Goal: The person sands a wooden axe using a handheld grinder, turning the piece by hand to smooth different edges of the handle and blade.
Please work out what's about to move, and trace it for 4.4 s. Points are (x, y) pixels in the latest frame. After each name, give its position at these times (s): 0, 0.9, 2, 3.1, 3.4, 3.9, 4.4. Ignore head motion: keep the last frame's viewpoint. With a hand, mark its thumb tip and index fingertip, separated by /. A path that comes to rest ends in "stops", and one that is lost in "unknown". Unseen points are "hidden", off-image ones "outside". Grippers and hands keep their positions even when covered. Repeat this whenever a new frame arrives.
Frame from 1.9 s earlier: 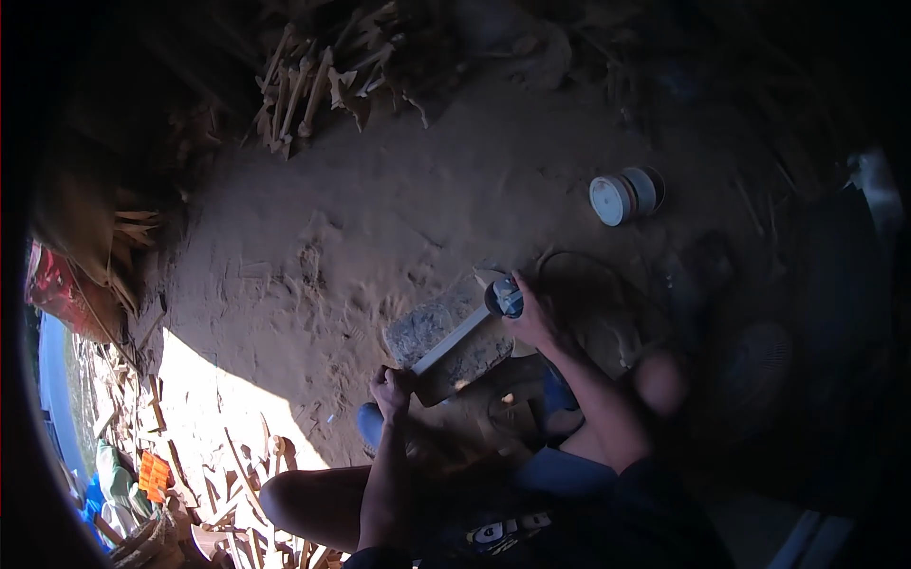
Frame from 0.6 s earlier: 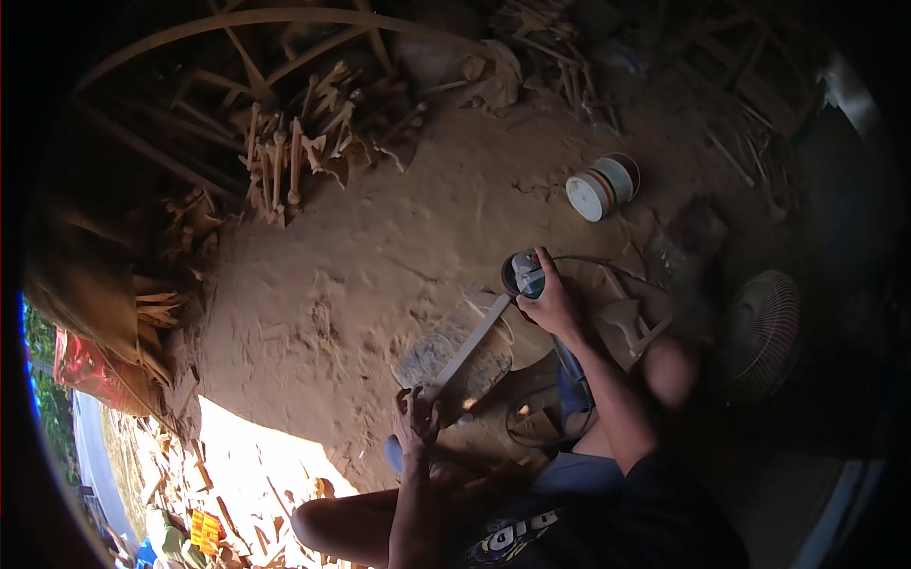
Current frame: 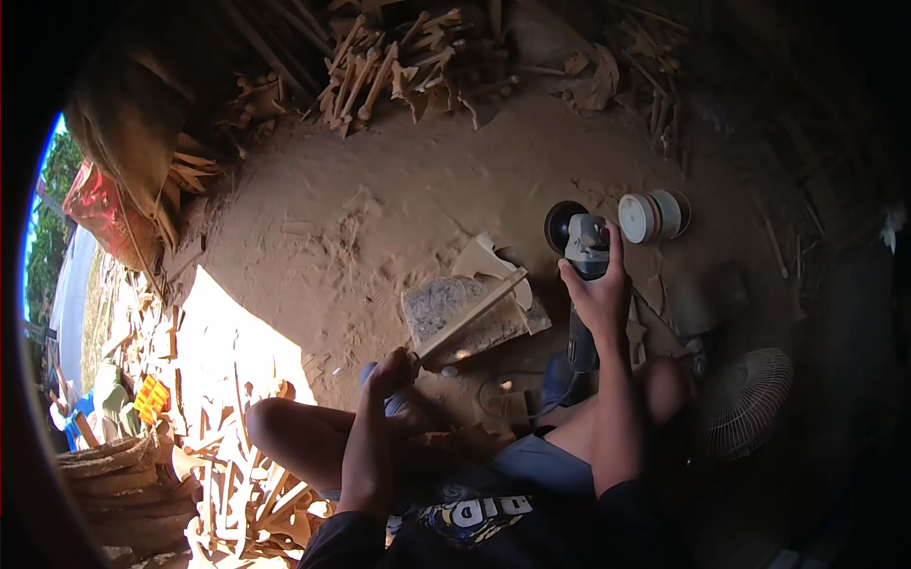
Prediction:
wooden axe: (477, 309) (482, 324) (474, 332) (467, 333) (481, 324) (467, 330) (486, 328)
blue and silver angle grinder: (588, 259) (427, 347) (528, 308) (504, 326) (543, 305) (515, 314) (575, 278)
right hand: (564, 266)/(605, 224) (428, 367)/(422, 315) (517, 320)/(538, 279) (506, 340)/(520, 295) (533, 315)/(556, 280) (513, 325)/(531, 284) (556, 281)/(597, 252)

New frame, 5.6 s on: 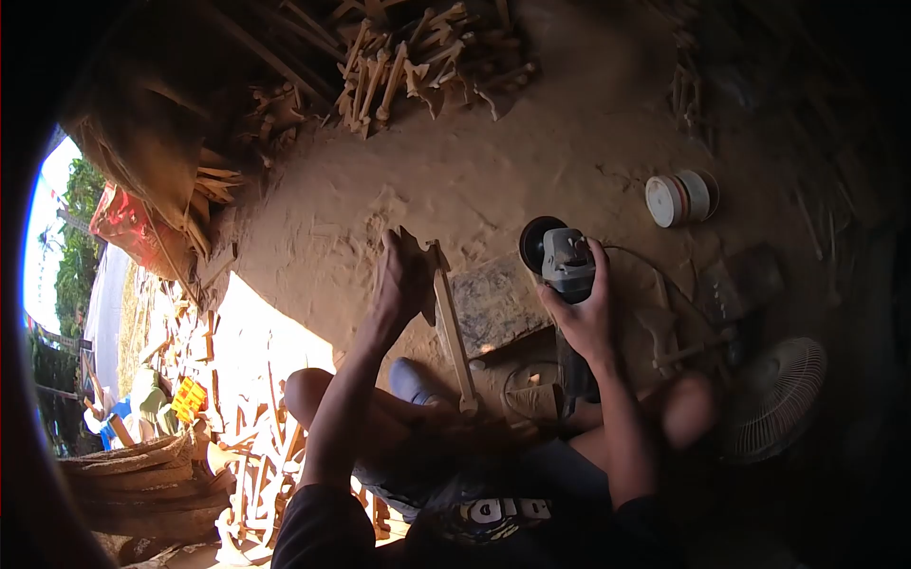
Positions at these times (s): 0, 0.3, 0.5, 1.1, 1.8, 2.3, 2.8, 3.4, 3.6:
wooden axe: (447, 316) (461, 349) stops
blue and silver angle grinder: (569, 275) (514, 296) (493, 306) (467, 305) (461, 309) (456, 295) (455, 297) (461, 309) (458, 305)
left hand: (431, 256)/(422, 256) (438, 301)/(428, 296) (436, 308)/(431, 304) (444, 325)/(436, 317) (439, 318)/(430, 309) (442, 325)/(433, 305) (436, 302)/(429, 299) (438, 317)/(429, 303) (439, 323)/(432, 303)
right hand: (546, 289)/(587, 240) (497, 316)/(523, 259) (479, 328)/(499, 273) (457, 324)/(473, 268) (455, 328)/(467, 272) (452, 310)/(463, 259) (446, 312)/(462, 263) (452, 329)/(466, 273) (452, 324)/(464, 270)

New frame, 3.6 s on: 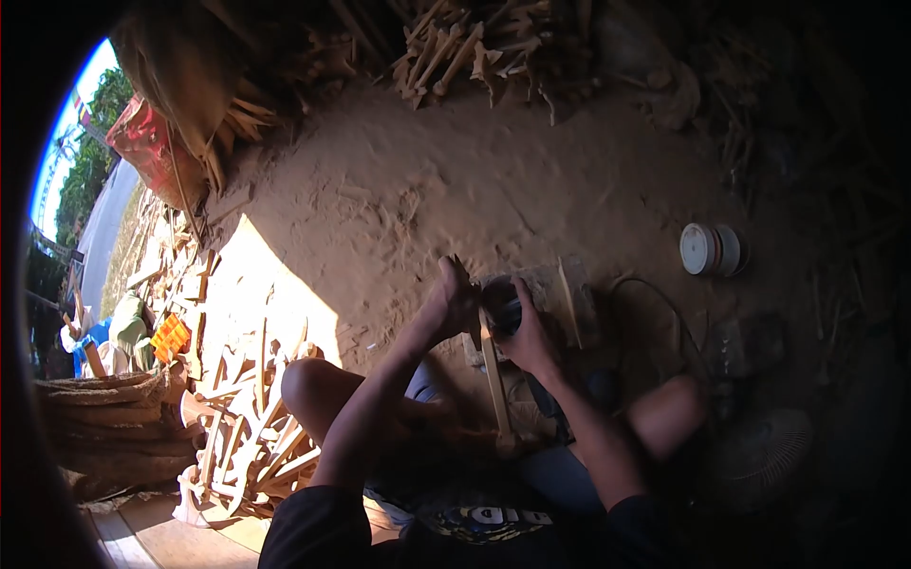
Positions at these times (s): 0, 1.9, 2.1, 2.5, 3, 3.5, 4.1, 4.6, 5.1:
wooden axe: (490, 357) hidden (380, 364) (408, 347) (509, 320) stops
blue and silver angle grinder: (505, 312) hidden hidden (635, 286) (591, 320) (572, 326) stops

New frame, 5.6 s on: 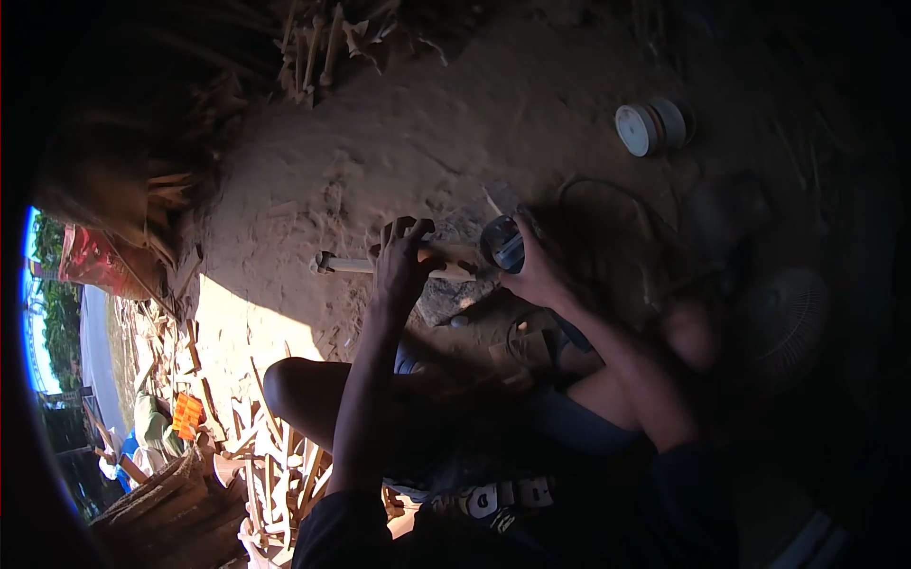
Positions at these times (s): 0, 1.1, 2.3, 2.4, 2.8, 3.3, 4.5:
wooden axe: (416, 266) (423, 253) (414, 247) (416, 248) (417, 247) (418, 230) (417, 272)
blue and silver angle grinder: (508, 252) (501, 289) (500, 291) (506, 295) (500, 290) (473, 269) (478, 276)
left hand: (442, 263)/(432, 231) (438, 270)/(429, 266) (443, 274)/(434, 266) (443, 276)/(436, 267) (441, 273)/(431, 267) (449, 284)/(443, 270) (409, 252)/(416, 237)
right hand: (499, 274)/(518, 213) (501, 309)/(505, 247) (501, 308)/(501, 246) (507, 315)/(510, 254) (504, 313)/(506, 252) (470, 297)/(475, 229) (469, 304)/(482, 239)

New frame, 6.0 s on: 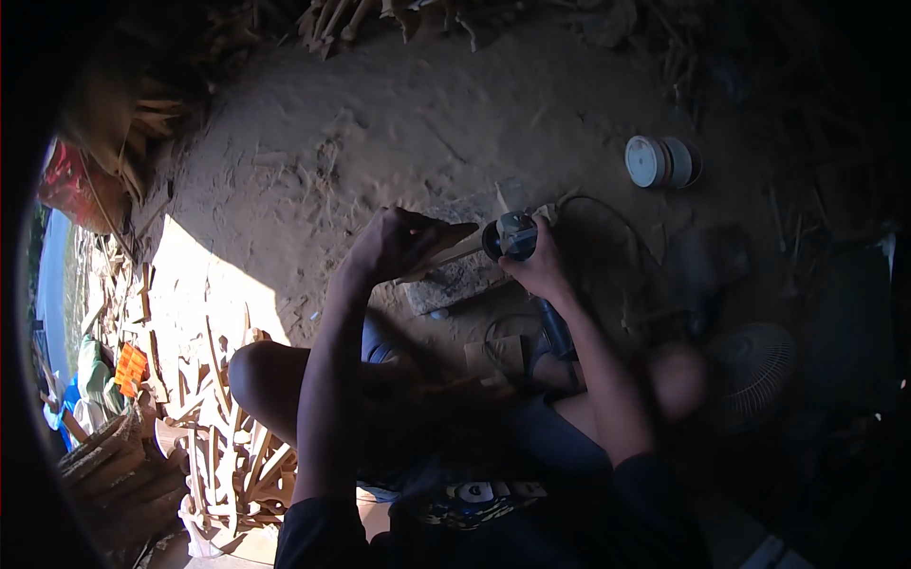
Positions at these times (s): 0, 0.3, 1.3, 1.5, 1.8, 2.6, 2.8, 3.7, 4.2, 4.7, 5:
wooden axe: (453, 253) (468, 248) (440, 284) (431, 280) (425, 281) (428, 282) (428, 281) (443, 293) (431, 267) (400, 283) (368, 270)
blue and silver angle grinder: (518, 242) (552, 229) (472, 281) (464, 280) (456, 278) (460, 277) (457, 274) (556, 310) (654, 271) (663, 275) (663, 271)
left hand: (434, 230)/(445, 224) (436, 228)/(448, 225) (363, 185)/(368, 215) (367, 189)/(371, 219) (372, 189)/(374, 219) (371, 187)/(380, 218) (374, 187)/(381, 219) (370, 192)/(376, 223) (367, 218)/(354, 220) (411, 275)/(390, 269) (368, 254)/(367, 245)
right hand: (502, 261)/(532, 213) (535, 238)/(568, 200) (471, 306)/(483, 244) (461, 304)/(470, 244) (452, 302)/(460, 241) (458, 302)/(464, 241) (453, 298)/(457, 238) (542, 336)/(566, 273) (627, 287)/(680, 236) stops

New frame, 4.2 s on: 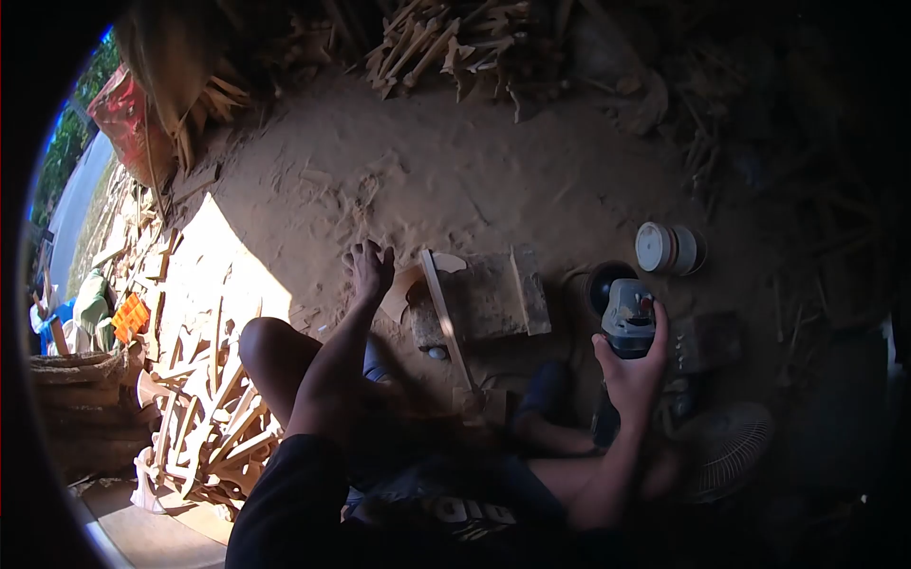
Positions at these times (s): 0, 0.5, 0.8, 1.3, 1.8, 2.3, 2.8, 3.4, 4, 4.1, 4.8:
wooden axe: (440, 306) (409, 315) (387, 290) (362, 249) (396, 273) (444, 274) (460, 300) (470, 292) stops
blue and silver angle grinder: (628, 327) (635, 331) (635, 327) (640, 329) (642, 330) (632, 332) (549, 336) (507, 348) (542, 332) (518, 342) (516, 336)
left hand: (394, 250)/(383, 249) (420, 310)/(403, 300) (391, 276)/(391, 268) (361, 256)/(375, 281) (388, 280)/(404, 319) (437, 295)/(429, 292) (448, 324)/(451, 295) (456, 326)/(459, 291) stops
right hand: (602, 338)/(654, 299) (608, 340)/(660, 302) (606, 337)/(659, 300) (612, 337)/(666, 302) (614, 340)/(667, 305) (624, 318)/(636, 303) (527, 347)/(568, 314) (497, 363)/(528, 327) (529, 346)/(561, 316) (513, 355)/(541, 321) (513, 352)/(539, 318)

